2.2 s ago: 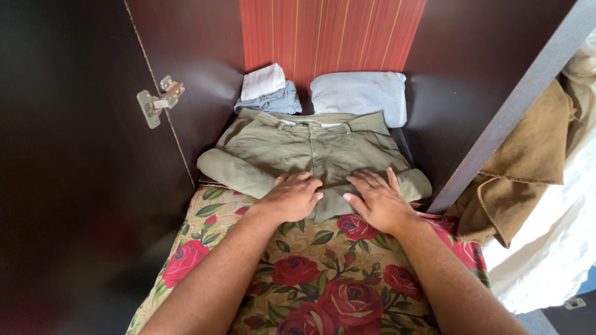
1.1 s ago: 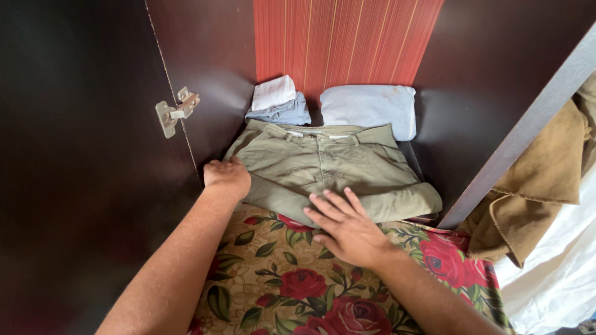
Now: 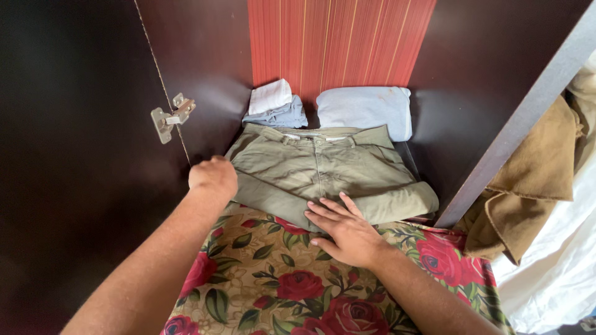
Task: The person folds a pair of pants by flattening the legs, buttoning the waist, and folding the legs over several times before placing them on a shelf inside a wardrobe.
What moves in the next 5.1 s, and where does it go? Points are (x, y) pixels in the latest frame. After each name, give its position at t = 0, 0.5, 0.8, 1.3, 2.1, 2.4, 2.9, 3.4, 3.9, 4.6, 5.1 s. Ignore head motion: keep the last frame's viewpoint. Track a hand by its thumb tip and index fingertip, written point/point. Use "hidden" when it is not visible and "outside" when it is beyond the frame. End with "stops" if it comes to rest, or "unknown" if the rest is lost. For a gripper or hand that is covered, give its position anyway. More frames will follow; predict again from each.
olive green pants: (322, 174) (320, 176) (322, 177) (322, 177) (358, 163) (360, 177) (352, 178) (358, 179) (329, 178) (324, 171) (322, 173)
left hand: (225, 173)/(219, 166) (238, 173)/(209, 153) (252, 162)/(221, 155) (249, 157)/(238, 147) (386, 206)/(400, 188) (343, 224)/(351, 190) (300, 207)/(317, 187) (319, 234)/(333, 201) (265, 203)/(284, 177) (323, 215)/(331, 194) (319, 213)/(328, 188)
right hand: (316, 243)/(309, 212) (352, 234)/(337, 207) (359, 234)/(340, 202) (383, 223)/(372, 196) (414, 177)/(414, 181) (406, 189)/(418, 185) (401, 203)/(395, 190) (418, 196)/(423, 181) (375, 215)/(376, 188) (371, 211)/(364, 201) (363, 220)/(362, 214)

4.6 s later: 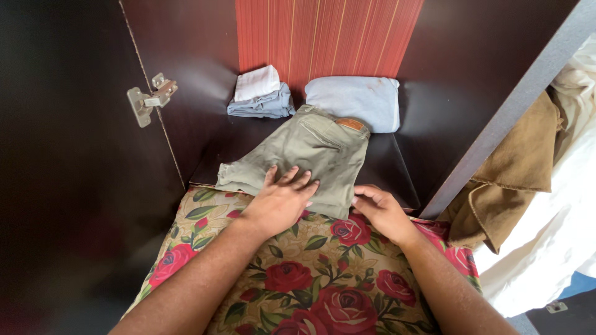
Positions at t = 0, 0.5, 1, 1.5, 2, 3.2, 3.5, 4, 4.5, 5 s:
olive green pants: (307, 160) (305, 163) (306, 167) (305, 167) (307, 167) (306, 166) (307, 166) (307, 167) (314, 167) (318, 168)
left hand: (306, 204)/(314, 183) (302, 202)/(312, 178) (219, 183)/(232, 160) (222, 157)/(224, 150) (242, 169)/(235, 147) (235, 170)/(246, 149) (244, 170)/(244, 153) (231, 194)/(242, 172) (250, 199)/(257, 178) (264, 196)/(268, 177)
right hand: (353, 201)/(346, 191) (345, 209)/(344, 204) (347, 205)/(347, 202) (345, 206)/(343, 201) (346, 206)/(344, 200) (346, 206)/(346, 200) (347, 204)/(347, 197) (349, 204)/(354, 202) (362, 199)/(376, 159) (363, 203)/(356, 177)

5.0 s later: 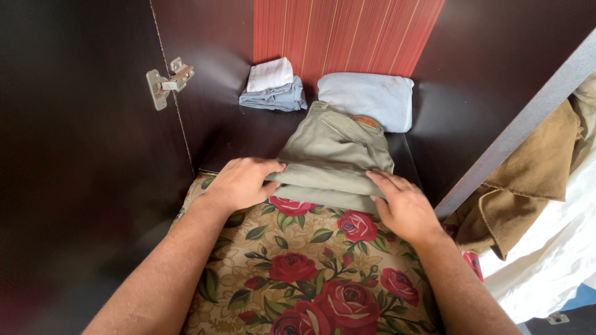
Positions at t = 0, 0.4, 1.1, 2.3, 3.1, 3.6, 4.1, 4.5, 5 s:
olive green pants: (332, 160) (333, 160) (320, 159) (312, 164) (312, 169) (311, 167) (312, 174) stops
left hand: (276, 185)/(282, 166) (279, 206)/(289, 160) (261, 159)/(275, 141) (274, 158)/(257, 137) (312, 153)/(296, 147) (313, 167)/(300, 142) (311, 171)/(297, 144) (303, 146)/(298, 140) (231, 163)/(259, 158)
right hand: (376, 198)/(370, 172) (375, 217)/(371, 170) (341, 205)/(342, 184) (344, 186)/(345, 169) (328, 140)/(329, 125) (313, 145)/(324, 126) (300, 145)/(308, 123) (313, 155)/(318, 134) (340, 237)/(333, 185)

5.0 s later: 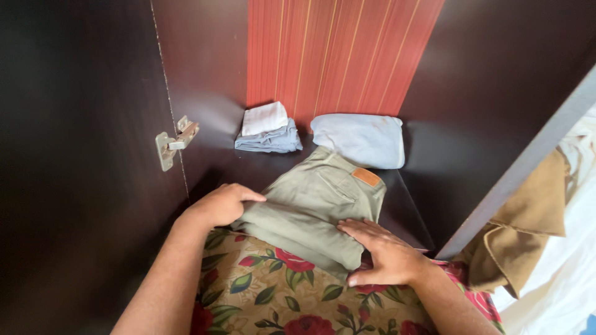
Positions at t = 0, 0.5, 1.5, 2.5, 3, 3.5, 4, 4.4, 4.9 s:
olive green pants: (315, 212) (314, 206) (328, 198) (331, 208) (337, 223) (337, 215) (336, 208) stops
left hand: (234, 206)/(261, 199) (228, 231)/(259, 196) (283, 201)/(280, 171) (281, 209)/(278, 185) (298, 232)/(297, 205) (294, 182)/(284, 194) (290, 172)/(274, 174) (292, 179)/(279, 169) (281, 176)/(259, 189)
right hand: (351, 280)/(340, 224) (360, 264)/(347, 216) (377, 217)/(375, 198) (376, 244)/(375, 214) (386, 227)/(379, 211) (382, 203)/(373, 209) (375, 186)/(375, 193) (374, 185)/(376, 195) (389, 207)/(387, 222)

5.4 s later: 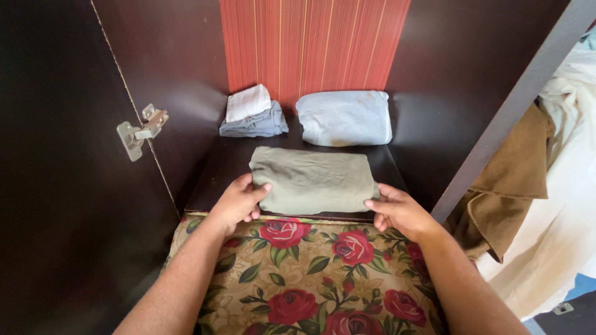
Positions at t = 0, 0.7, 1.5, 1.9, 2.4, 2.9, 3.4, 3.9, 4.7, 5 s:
olive green pants: (313, 181) (316, 177) (314, 190) (319, 193) (315, 190) (322, 168) (330, 84) (341, 110) stops
left hand: (272, 186)/(268, 186) (266, 195)/(267, 186) (310, 174)/(289, 152) (297, 166)/(276, 157) (273, 168)/(253, 160) (282, 146)/(276, 142) (293, 82)/(295, 80) (335, 93)/(326, 77) (337, 97)/(324, 80) (323, 96)/(312, 82)
right hand: (368, 204)/(360, 190) (374, 192)/(370, 188) (329, 172)/(331, 156) (341, 171)/(343, 160) (362, 176)/(370, 178) (367, 157)/(368, 163) (365, 59)/(379, 57) (359, 89)/(365, 87) (356, 91)/(365, 92) (358, 92)/(372, 84)

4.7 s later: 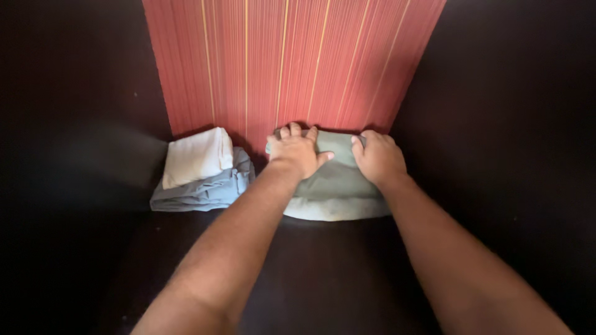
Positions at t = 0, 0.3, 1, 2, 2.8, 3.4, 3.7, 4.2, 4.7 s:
olive green pants: (336, 167) (332, 170) (330, 177) (337, 198) (329, 144) (331, 158) (337, 163) stops
left hand: (333, 154)/(313, 126) (311, 148)/(296, 128) (283, 147)/(280, 158) (290, 193)/(298, 167) (284, 156)/(299, 133) (324, 148)/(305, 128) (341, 148)/(321, 123) (342, 156)/(321, 145) (334, 150)/(311, 133)
right hand: (354, 141)/(363, 140) (357, 144)/(374, 133) (368, 145)/(381, 163) (371, 206)/(360, 163) (364, 166)/(368, 133) (356, 141)/(353, 141) (350, 142)/(356, 128) (353, 146)/(353, 148) (347, 145)/(356, 142)

